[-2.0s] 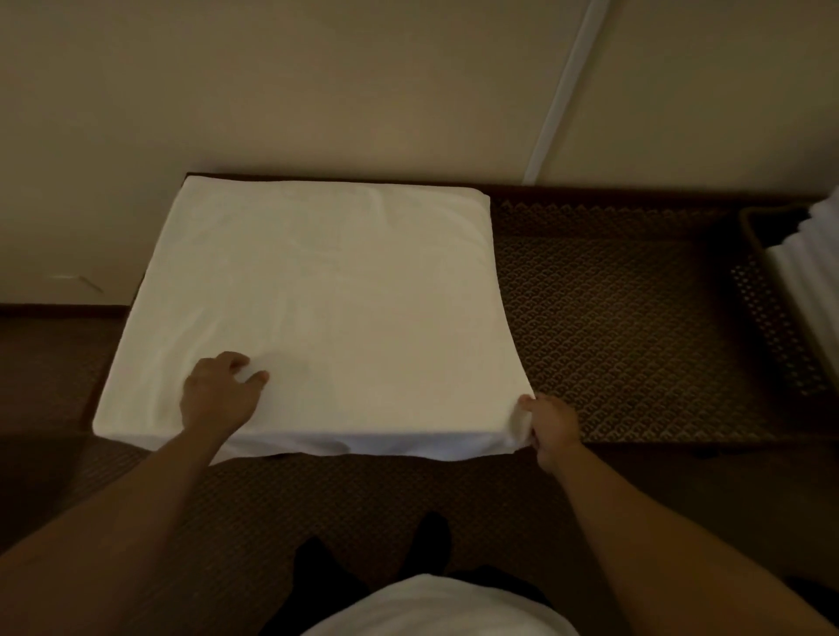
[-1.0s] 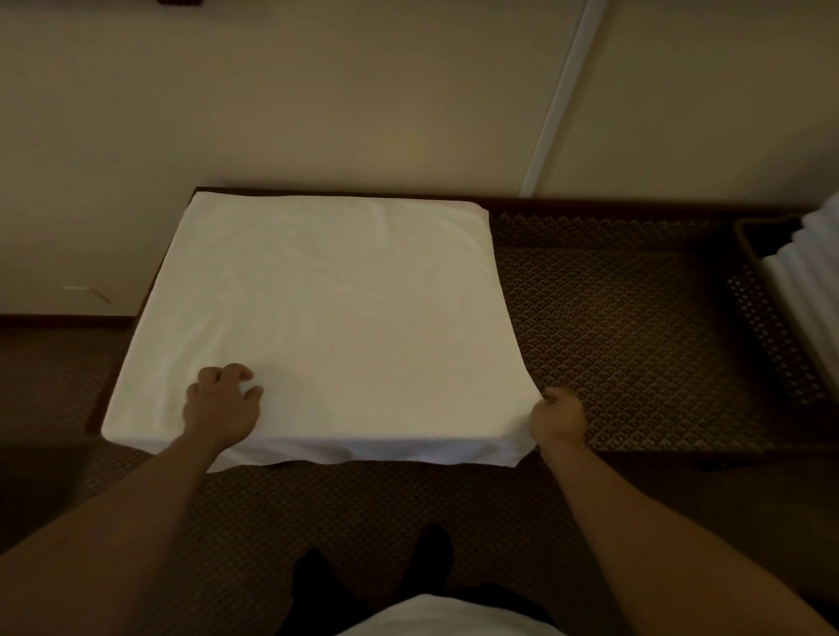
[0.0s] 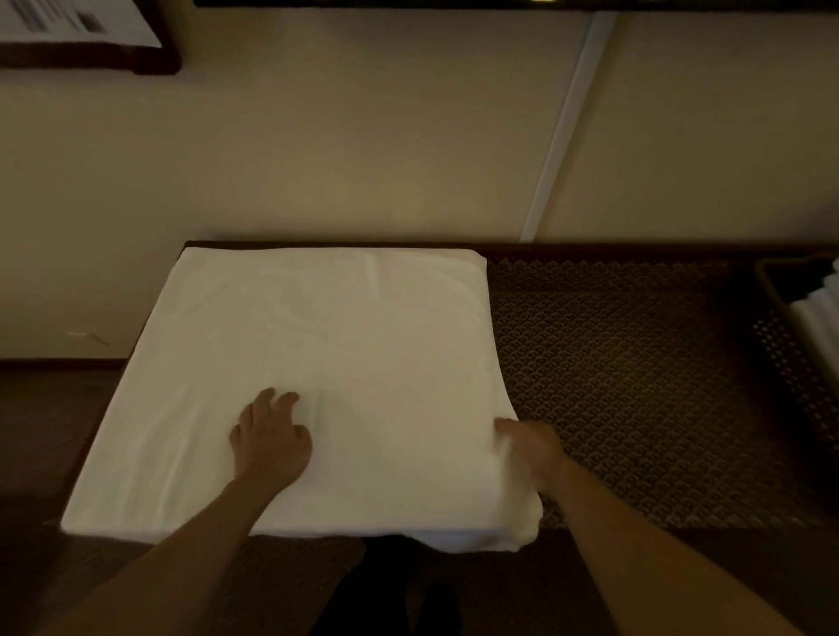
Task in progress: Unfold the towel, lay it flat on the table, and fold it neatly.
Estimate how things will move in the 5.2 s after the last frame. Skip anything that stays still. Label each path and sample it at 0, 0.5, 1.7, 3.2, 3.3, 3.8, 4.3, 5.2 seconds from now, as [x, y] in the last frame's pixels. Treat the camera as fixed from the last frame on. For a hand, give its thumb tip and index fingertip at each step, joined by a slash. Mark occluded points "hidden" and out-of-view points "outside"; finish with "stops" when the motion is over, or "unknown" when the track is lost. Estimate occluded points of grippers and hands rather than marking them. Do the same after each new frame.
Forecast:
white hotel towel: [321, 391] [331, 370] [350, 328] [299, 378] [288, 383] [227, 366] [274, 353] [386, 325]
left hand: [300, 428]/[293, 398] [344, 324]/[334, 304] [337, 248]/[320, 248] [181, 298]/[168, 304] [187, 292]/[184, 302] [118, 243]/[136, 242] [311, 208]/[325, 196] [353, 244]/[349, 230]
right hand: [492, 422]/[496, 436] [507, 351]/[481, 363] [500, 242]/[498, 244] [142, 399]/[182, 400] [100, 402]/[162, 399] [94, 358]/[96, 363] [324, 311]/[312, 350] [474, 251]/[472, 263]

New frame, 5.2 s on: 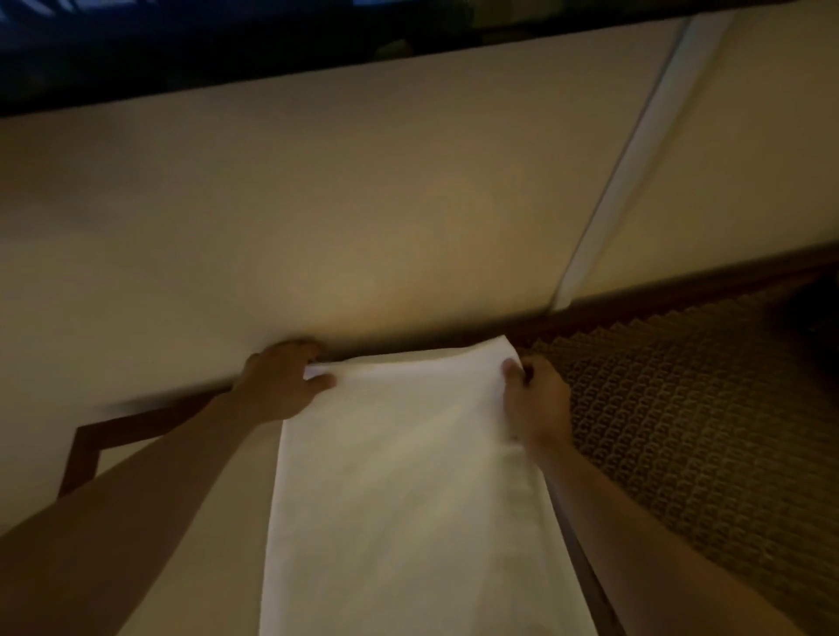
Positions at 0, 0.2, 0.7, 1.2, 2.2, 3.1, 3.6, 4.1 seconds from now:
white hotel towel: [413, 498] [408, 492] [404, 495] [376, 529] outside outside outside outside
left hand: [333, 374]/[320, 349] [310, 365]/[308, 358] [345, 425]/[335, 383] [291, 416]/[265, 379] outside outside outside outside
right hand: [511, 360]/[511, 374] [497, 354]/[504, 361] [440, 401]/[456, 356] [392, 376]/[417, 336] outside outside outside outside

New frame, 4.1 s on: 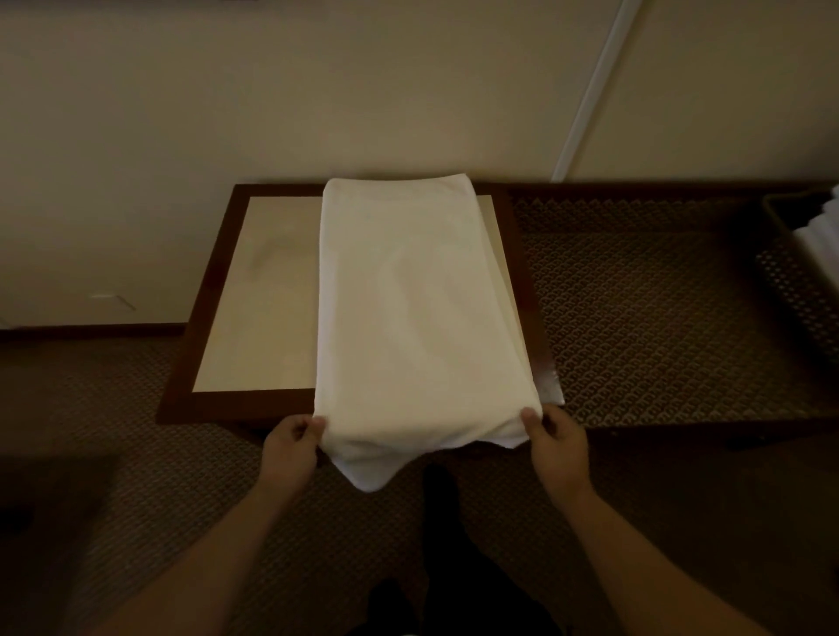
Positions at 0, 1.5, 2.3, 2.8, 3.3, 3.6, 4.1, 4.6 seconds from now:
white hotel towel: [417, 321] [404, 306] [407, 283] [410, 262] [409, 266] [407, 289] [412, 290] [411, 314]
left hand: [319, 416]/[322, 422] [324, 280]/[324, 305] [340, 232]/[329, 257] [354, 219]/[338, 208] [388, 185]/[367, 186] [375, 167]/[364, 176] [320, 377]/[314, 363] [313, 427]/[311, 428]
right hand: [525, 412]/[518, 411] [483, 291]/[489, 313] [472, 235]/[484, 252] [469, 228]/[482, 203] [440, 186]/[456, 184] [451, 162]/[460, 183] [500, 325]/[507, 318] [501, 419]/[504, 423]

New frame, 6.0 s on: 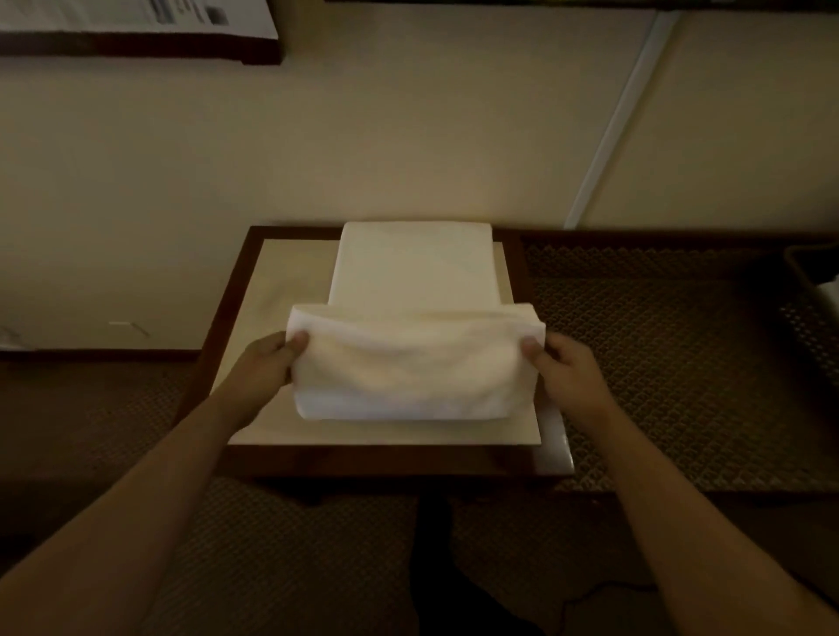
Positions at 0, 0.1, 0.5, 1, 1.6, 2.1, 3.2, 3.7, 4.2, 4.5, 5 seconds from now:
white hotel towel: [417, 328] [413, 318] [416, 310] [412, 309] [405, 322] [400, 348] [392, 367] [402, 411] [746, 446] outside outside
left hand: [306, 330]/[317, 337] [320, 300]/[322, 314] [336, 296]/[324, 301] [325, 324]/[306, 321] [313, 386]/[319, 362] [296, 282]/[297, 277] [328, 345]/[300, 325] [377, 388]/[362, 373] [733, 375]/[682, 350] outside outside
right hand: [525, 341]/[518, 345] [505, 306]/[504, 318] [495, 308]/[509, 301] [484, 330]/[509, 314] [488, 402]/[480, 383] [503, 321]/[495, 306] [422, 334]/[468, 366] [431, 411]/[444, 414] outside outside outside

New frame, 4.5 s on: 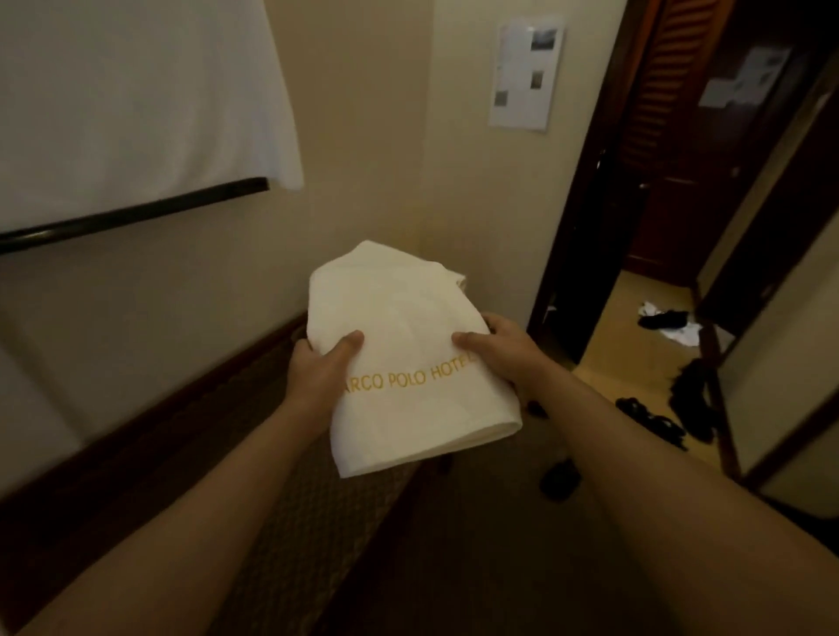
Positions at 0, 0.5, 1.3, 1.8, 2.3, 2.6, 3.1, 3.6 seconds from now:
white hotel towel: [404, 365] [412, 250] [396, 261] [406, 268] [410, 266] [394, 272] stops
left hand: [361, 332]/[338, 339] [378, 224]/[357, 237] [381, 270]/[362, 288] [392, 284]/[375, 302] [404, 268]/[380, 263] [417, 283]/[388, 276] [364, 256]/[338, 254] [371, 275]/[343, 269]
right hand: [456, 338]/[460, 324] [442, 212]/[446, 211] [426, 240]/[420, 254] [451, 256]/[455, 275] [434, 246]/[419, 228] [417, 272]/[405, 255] [363, 251]/[358, 240] [373, 268]/[368, 254]

